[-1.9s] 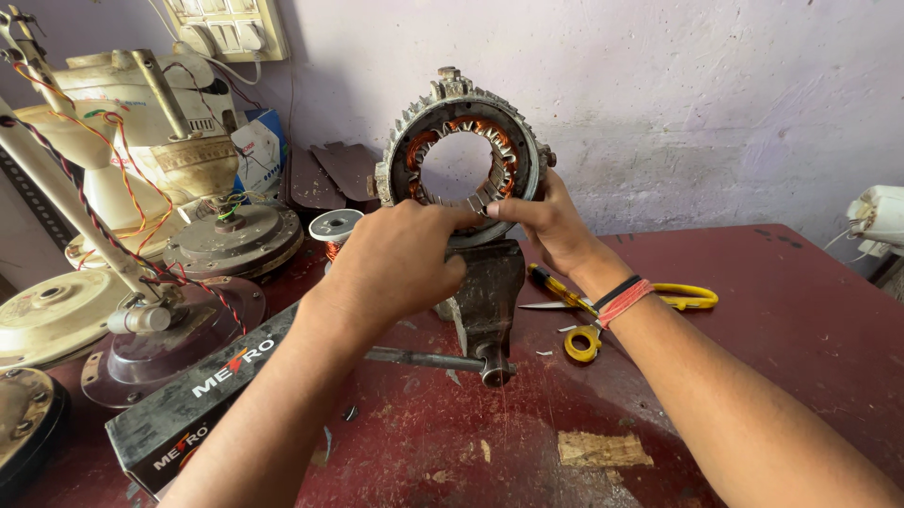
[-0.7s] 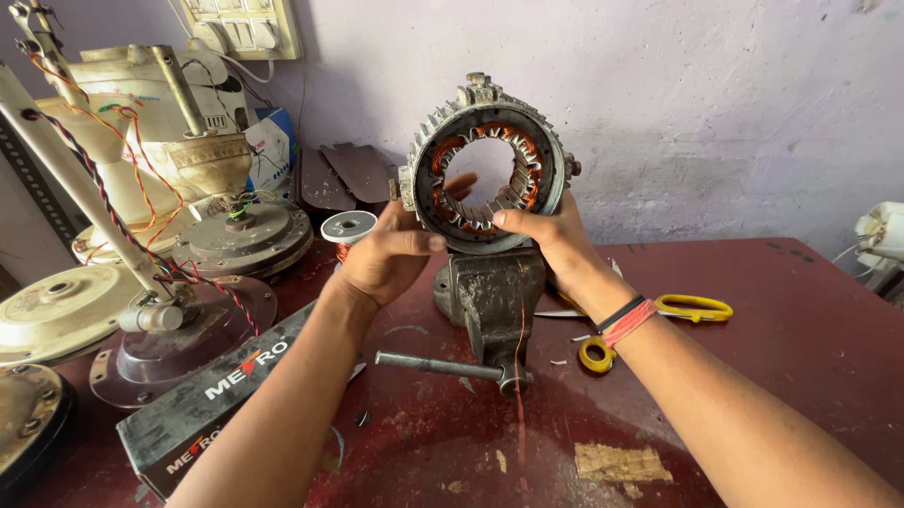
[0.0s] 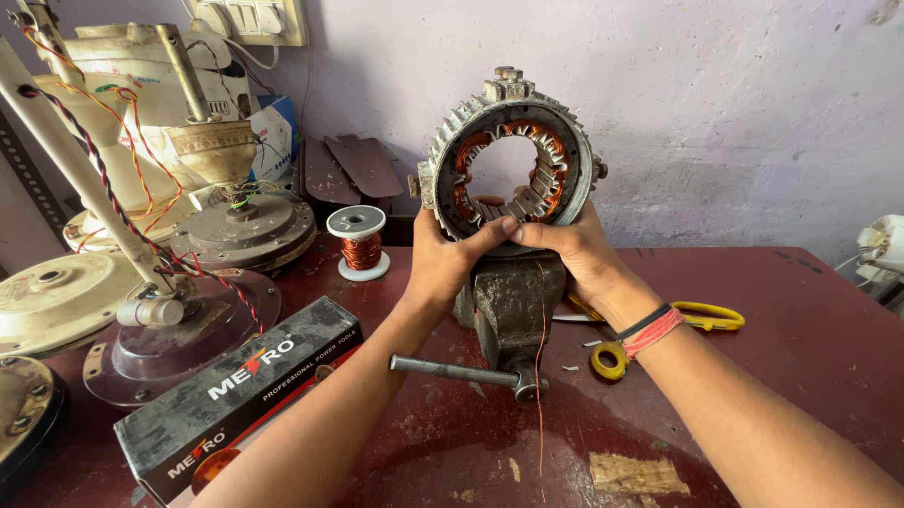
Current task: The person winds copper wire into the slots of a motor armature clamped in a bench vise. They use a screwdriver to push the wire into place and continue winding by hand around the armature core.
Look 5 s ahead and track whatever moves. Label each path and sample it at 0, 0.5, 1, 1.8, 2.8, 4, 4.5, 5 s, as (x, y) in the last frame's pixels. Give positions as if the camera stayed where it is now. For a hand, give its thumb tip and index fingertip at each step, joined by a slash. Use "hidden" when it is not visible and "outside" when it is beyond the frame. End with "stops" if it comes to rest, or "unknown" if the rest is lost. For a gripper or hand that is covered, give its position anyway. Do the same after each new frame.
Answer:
yellow-handled screwdriver: (605, 321) (605, 321) (605, 321) (635, 298) (627, 162) (615, 163) (571, 160) (553, 159)
loose strand of copper wire: (544, 332) (541, 334) (534, 346) (539, 346) (533, 353) stops
right hand: (517, 233)/(522, 190) (521, 216)/(522, 197) (590, 185)/(561, 165) (617, 292)/(622, 291) (583, 185)/(599, 160) (568, 194)/(593, 161) (543, 187)/(553, 151) (528, 189)/(546, 147)

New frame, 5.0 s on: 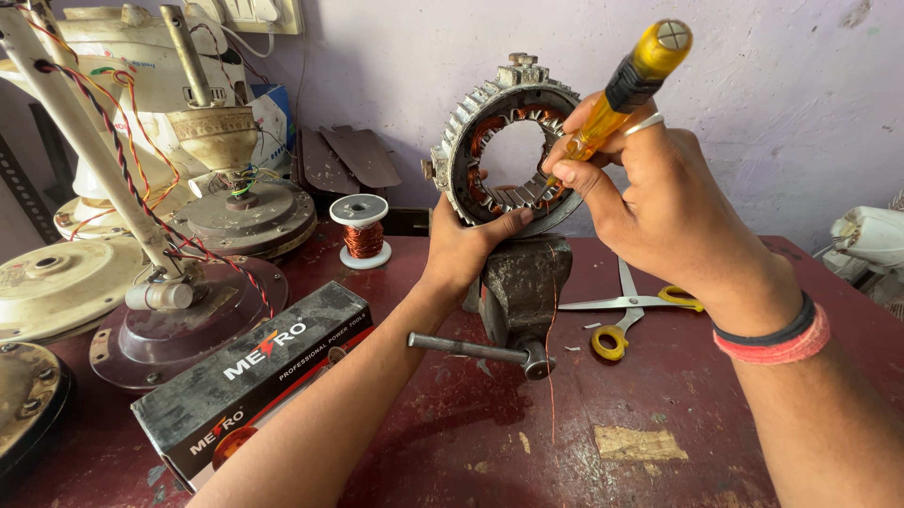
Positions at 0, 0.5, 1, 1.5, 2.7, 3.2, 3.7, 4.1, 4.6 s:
yellow-handled screwdriver: (596, 130) (573, 134) (546, 151) (576, 118) (571, 137) (583, 128) (573, 132) (569, 134) (586, 125)
right hand: (557, 166)/(576, 125) (549, 165)/(556, 129) (539, 173)/(527, 143) (547, 158)/(547, 114) (548, 159)/(550, 139) (554, 161)/(552, 133) (549, 160)/(545, 133) (551, 160)/(547, 130) (559, 153)/(557, 125)

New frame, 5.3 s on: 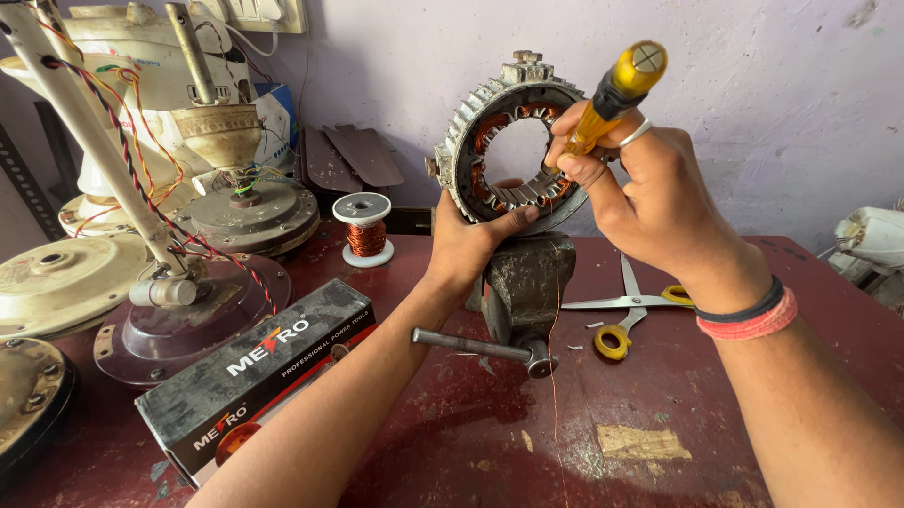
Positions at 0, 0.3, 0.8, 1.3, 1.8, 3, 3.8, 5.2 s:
yellow-handled screwdriver: (590, 130) (597, 139) (612, 152) (744, 90) (697, 362) (701, 356) stops
loose strand of copper wire: (554, 326) (554, 326) (554, 326) (554, 326) (554, 326) (554, 326) (543, 319) (581, 339)
left hand: (534, 212)/(507, 182) (532, 215)/(506, 181) (532, 215)/(503, 181) (528, 216)/(501, 181) (536, 215)/(499, 178) (533, 214)/(491, 173) (534, 217)/(493, 177) (534, 216)/(503, 184)
right hand: (561, 155)/(562, 131) (565, 162)/(562, 147) (583, 173)/(578, 160) (702, 111)/(706, 87) (675, 367)/(686, 361) (553, 204)/(550, 165) (555, 257)/(589, 269) (577, 322)/(627, 319)

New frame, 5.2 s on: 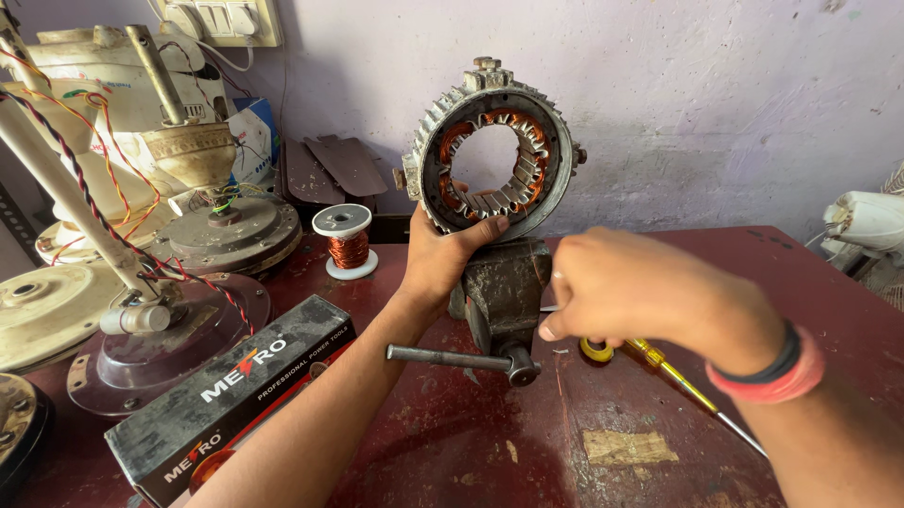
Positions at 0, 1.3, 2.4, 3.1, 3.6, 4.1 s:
loose strand of copper wire: (557, 346) (541, 323) (539, 326) (534, 331) (535, 326) (518, 334)
right hand: (550, 330)/(600, 324) (522, 208)/(519, 180) (522, 211)/(518, 177) (566, 233)/(583, 218) (538, 286)/(524, 274) (529, 322)/(554, 317)

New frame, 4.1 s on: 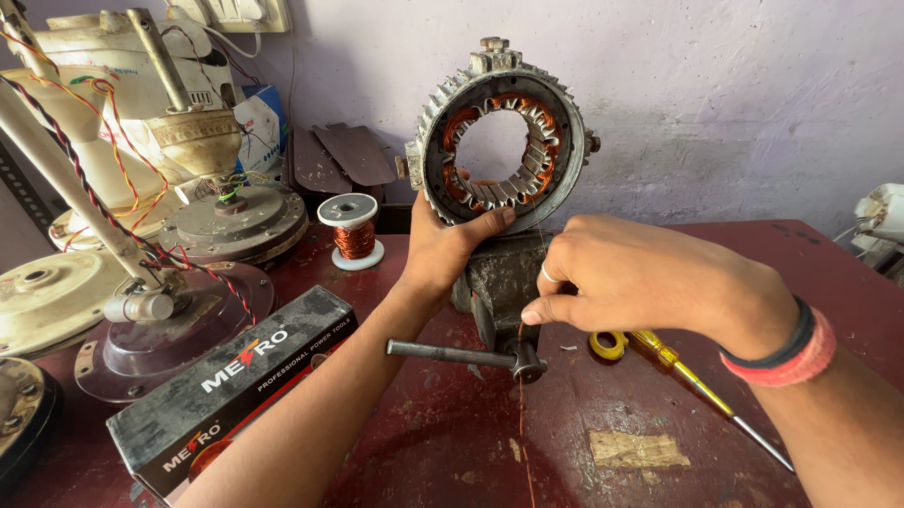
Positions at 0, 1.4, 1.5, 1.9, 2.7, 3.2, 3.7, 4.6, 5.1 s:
loose strand of copper wire: (523, 332) (540, 313) (542, 314) (559, 304) (529, 388) (563, 371) (548, 398) (548, 353) (548, 345)
right hand: (533, 321)/(560, 316) (543, 241)/(521, 232) (543, 241)/(527, 236) (565, 315)/(571, 308) (505, 312)/(531, 311) (548, 283)/(544, 279) (535, 323)/(522, 326) (524, 244)/(513, 231) (530, 196)/(522, 185)

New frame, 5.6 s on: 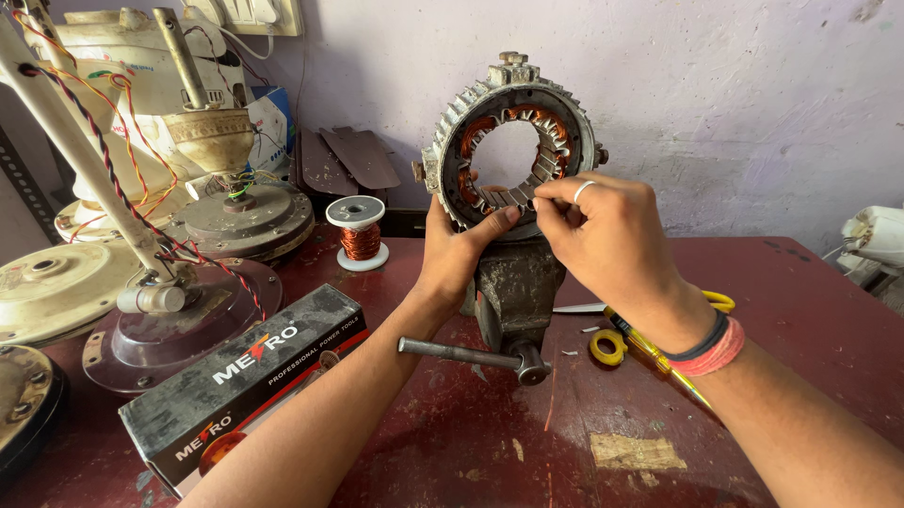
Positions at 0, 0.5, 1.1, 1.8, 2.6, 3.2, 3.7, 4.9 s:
loose strand of copper wire: (555, 346) (552, 353) (577, 287) (660, 260) (552, 334) (533, 284) (535, 288) (515, 298)
left hand: (512, 214)/(477, 177) (509, 211)/(479, 184) (509, 211)/(479, 182) (512, 214)/(473, 174) (514, 215)/(478, 179) (515, 219)/(482, 175) (350, 146)/(480, 161) (418, 118)/(493, 131)
right hand: (538, 200)/(538, 191) (550, 291)/(547, 269) (558, 180)/(554, 188) (614, 205)/(607, 215) (526, 232)/(538, 219) (522, 177)/(517, 171) (537, 176)/(523, 172) (511, 196)/(514, 183)

